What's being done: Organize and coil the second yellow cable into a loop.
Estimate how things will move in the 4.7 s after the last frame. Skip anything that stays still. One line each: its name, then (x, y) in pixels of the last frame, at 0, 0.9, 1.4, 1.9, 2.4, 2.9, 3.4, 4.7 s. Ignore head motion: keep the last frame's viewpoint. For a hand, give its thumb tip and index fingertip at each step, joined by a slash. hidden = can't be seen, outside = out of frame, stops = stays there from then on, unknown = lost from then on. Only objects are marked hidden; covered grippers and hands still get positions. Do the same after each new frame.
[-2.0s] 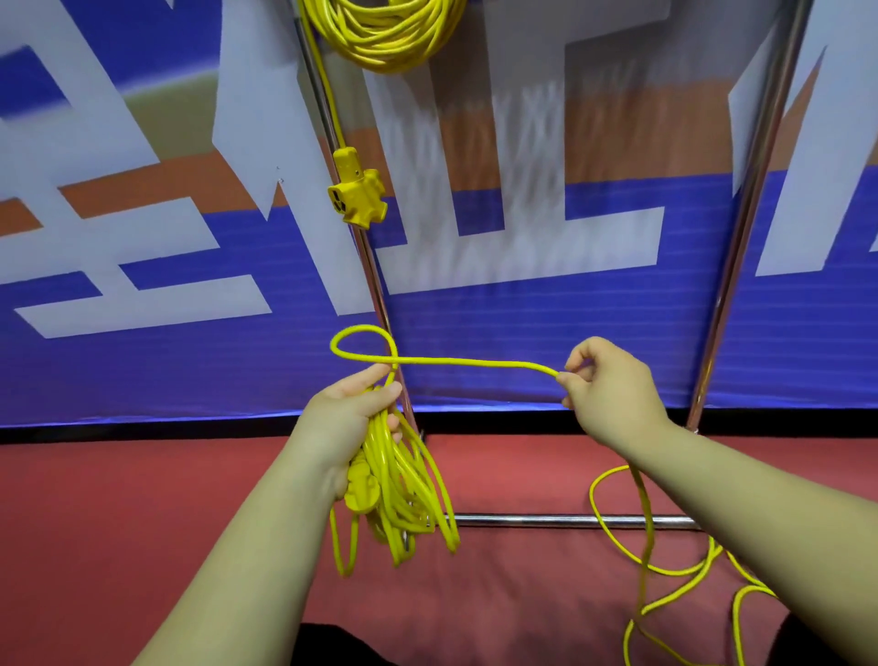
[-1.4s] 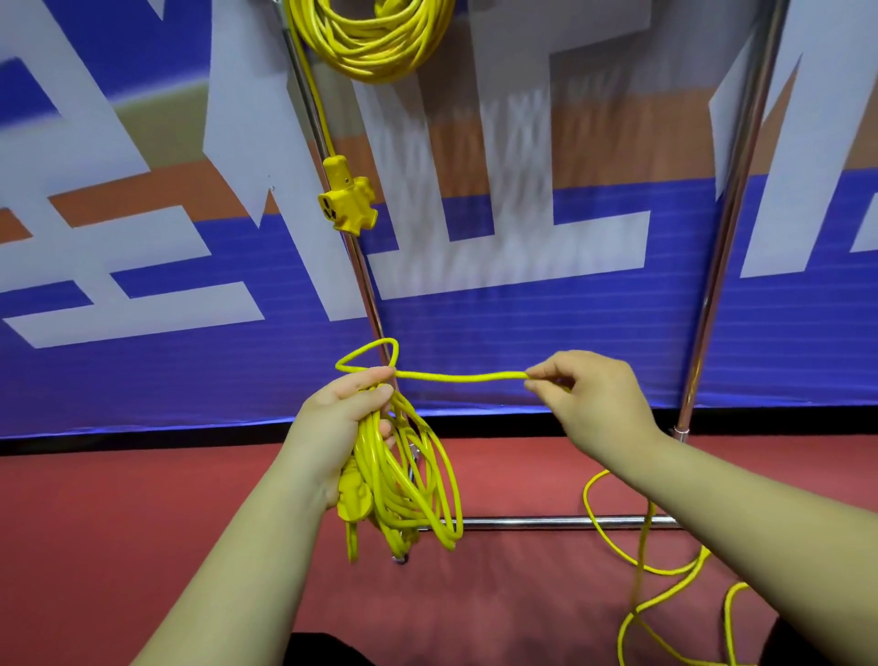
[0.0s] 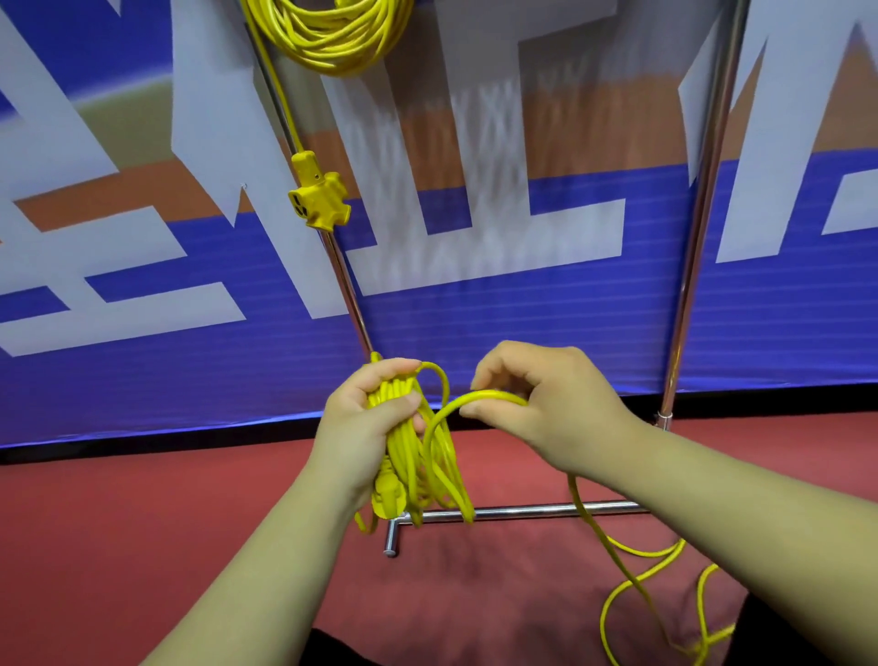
yellow extension cable: (412, 456) (456, 465) (439, 480) (446, 476) (410, 435) (383, 453) (478, 491) (345, 466)
left hand: (419, 398)/(421, 368) (474, 419)/(472, 367) unknown
right hand: (461, 406)/(478, 391) (494, 402)/(500, 406) (505, 415)/(522, 388) (510, 346)/(520, 340) (494, 412)/(515, 404) (509, 405)/(512, 393) (498, 354)/(506, 335) (536, 473)/(538, 472)

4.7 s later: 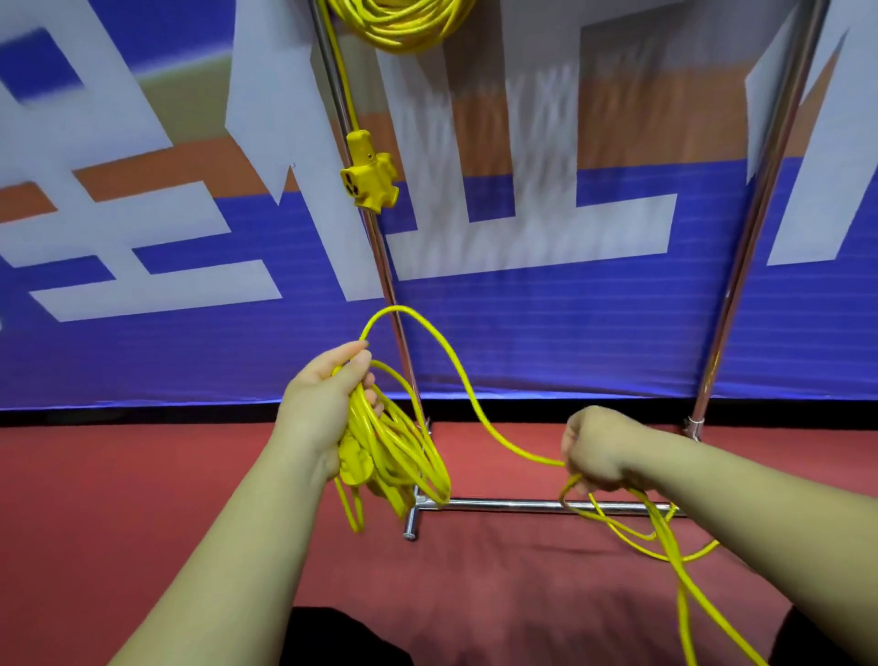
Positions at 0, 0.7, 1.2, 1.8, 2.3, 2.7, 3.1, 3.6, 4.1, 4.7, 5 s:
yellow extension cable: (387, 442) (432, 448) (474, 448) (434, 439) (419, 438) (387, 442) (434, 429) (441, 426) (401, 421) (407, 426) (413, 429)
left hand: (368, 356)/(370, 343) (460, 389)/(469, 386) (502, 384)/(498, 388) (459, 365)/(459, 370) (417, 357)/(420, 366) (369, 357)/(371, 365) (416, 343)/(420, 346) (412, 335)/(421, 341) (364, 337)/(371, 340) (377, 342)/(384, 348) (380, 347)/(387, 352)
right hand: (574, 464)/(576, 463) (552, 454)/(546, 439) (583, 376)/(585, 371) (569, 398)/(596, 383) (562, 379)/(564, 391) (656, 409)/(643, 409) (586, 466)/(585, 449) (547, 453)/(547, 455) (590, 392)/(589, 394) (587, 382)/(577, 384) (609, 359)/(600, 373)

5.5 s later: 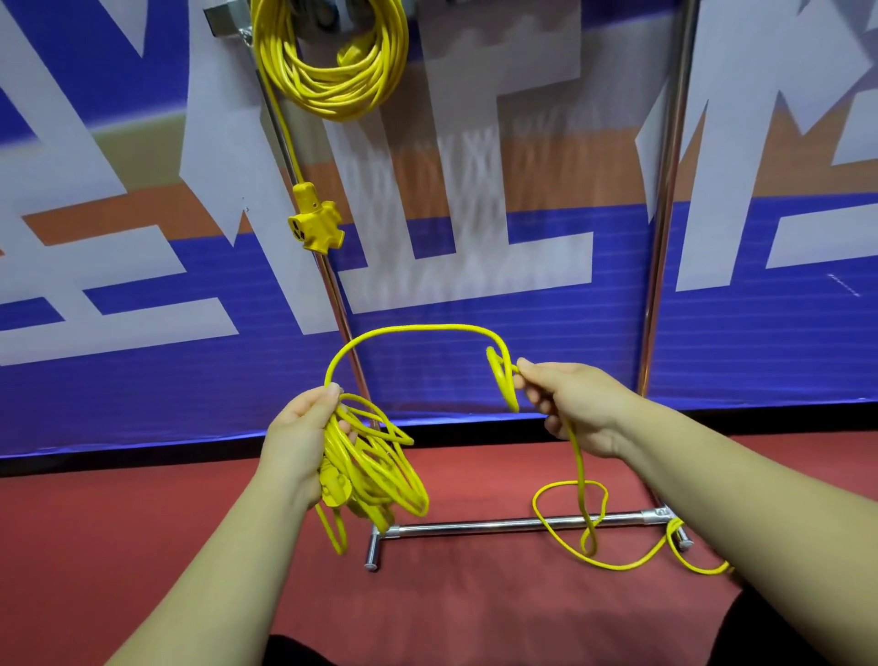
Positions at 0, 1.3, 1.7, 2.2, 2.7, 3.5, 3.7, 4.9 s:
yellow extension cable: (368, 464) (322, 476) (345, 457) (371, 450) (347, 445) (433, 474) (451, 476) (433, 476)
left hand: (337, 386)/(341, 393) (286, 396)/(289, 403) (337, 379)/(335, 380) (350, 383)/(347, 363) (322, 385)/(321, 366) (433, 390)/(438, 369) (472, 435)/(460, 363) (455, 415)/(462, 414)
right hand: (516, 359)/(512, 387) (556, 377)/(537, 405) (500, 448)/(512, 425) (464, 404)/(480, 394) (492, 393)/(484, 393) (481, 381)/(475, 369) (482, 365)/(515, 367) (477, 343)/(469, 329)

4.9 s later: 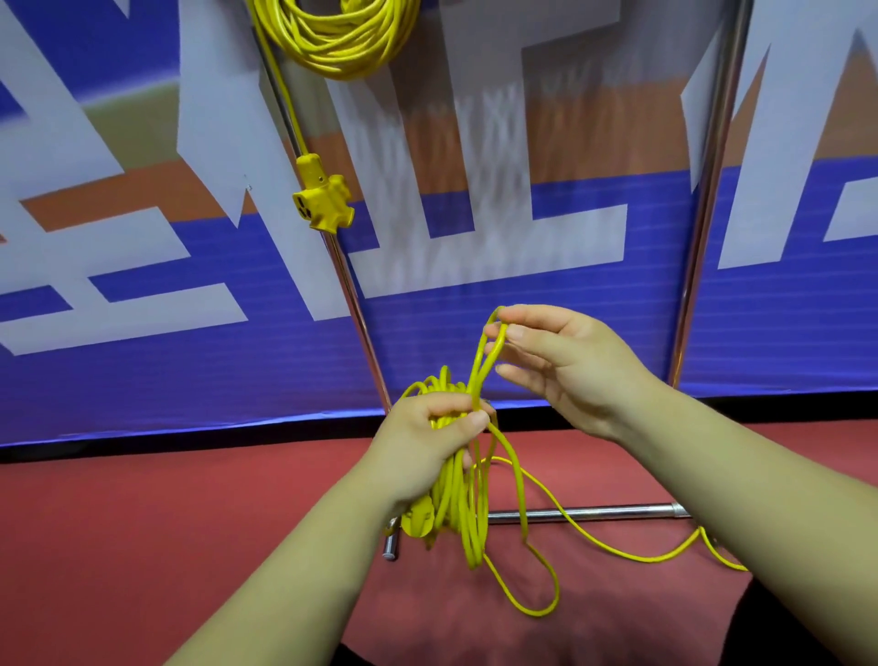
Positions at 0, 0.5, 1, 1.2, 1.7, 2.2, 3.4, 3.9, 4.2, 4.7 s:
yellow extension cable: (458, 481) (421, 423) (368, 457) (374, 440) (372, 437) (413, 449) (431, 473) (437, 452) (406, 451) (434, 499)
left hand: (481, 412)/(489, 410) (393, 341)/(406, 332) (346, 366)/(343, 347) (332, 359)/(336, 340) (343, 368)/(336, 346) (422, 397)/(412, 367) (453, 413)/(447, 387) (433, 401)/(428, 353) (398, 402)/(404, 374) (467, 459)/(479, 430)
right hand: (507, 332)/(497, 316) (489, 471)/(503, 442) (541, 372)/(528, 364) (538, 425)/(518, 430) (501, 513)/(475, 514) (465, 460)/(512, 428) (500, 419)/(493, 395) (500, 414)/(532, 395) (518, 421)/(515, 409) (501, 379)/(493, 353)

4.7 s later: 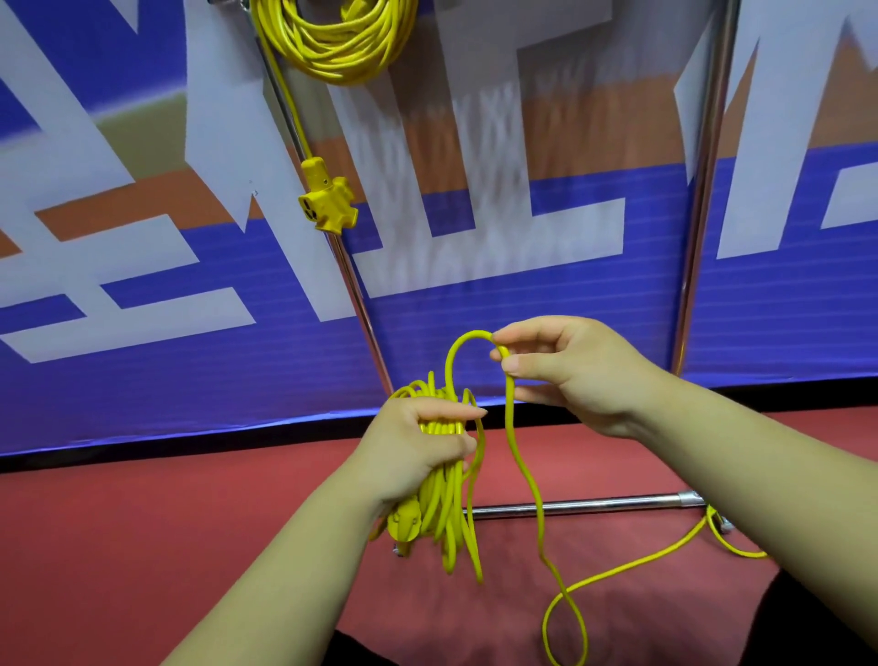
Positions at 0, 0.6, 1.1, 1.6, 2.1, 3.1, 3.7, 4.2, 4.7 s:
yellow extension cable: (442, 483) (481, 461) (410, 419) (382, 479) (389, 415) (413, 447) (393, 427) (380, 441) (385, 424)
left hand: (473, 446)/(484, 417) (489, 401)/(491, 388) (366, 353)/(365, 330) (384, 397)/(383, 364) (335, 353)/(328, 319) (397, 386)/(400, 358) (344, 377)/(339, 338) (363, 369)/(353, 347) (362, 354)/(349, 344)
right hand: (504, 367)/(495, 342) (515, 368)/(519, 350) (509, 474)/(517, 445) (541, 384)/(544, 376) (543, 449)/(531, 454) (550, 353)/(541, 347) (547, 411)/(538, 414) (515, 482)/(478, 470) (564, 487)/(536, 465)

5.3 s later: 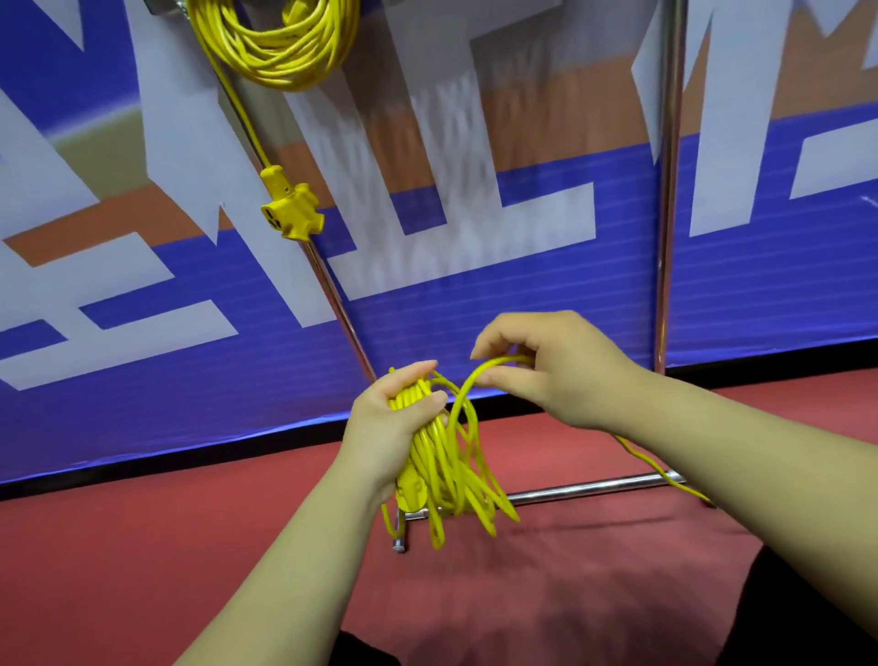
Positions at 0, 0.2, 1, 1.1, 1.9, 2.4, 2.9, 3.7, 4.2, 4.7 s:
yellow extension cable: (442, 459) (478, 464) (391, 434) (386, 438) (408, 462) (461, 473) (476, 452) (366, 440) (374, 444) (378, 466)
left hand: (447, 399)/(438, 364) (454, 367)/(459, 347) (371, 378)/(361, 342) (383, 386)/(371, 361) (419, 402)/(419, 383) (493, 426)/(492, 393) (486, 390)/(488, 383) (343, 362)/(336, 356) (339, 373)/(336, 349) (360, 391)/(357, 347)
right hand: (476, 377)/(475, 360) (480, 358)/(520, 333) (533, 406)/(538, 394) (523, 388)/(530, 376) (506, 358)/(497, 354) (488, 365)/(490, 351) (514, 347)/(518, 346) (467, 456)/(479, 436) (454, 464)/(469, 444) (530, 350)/(537, 342)

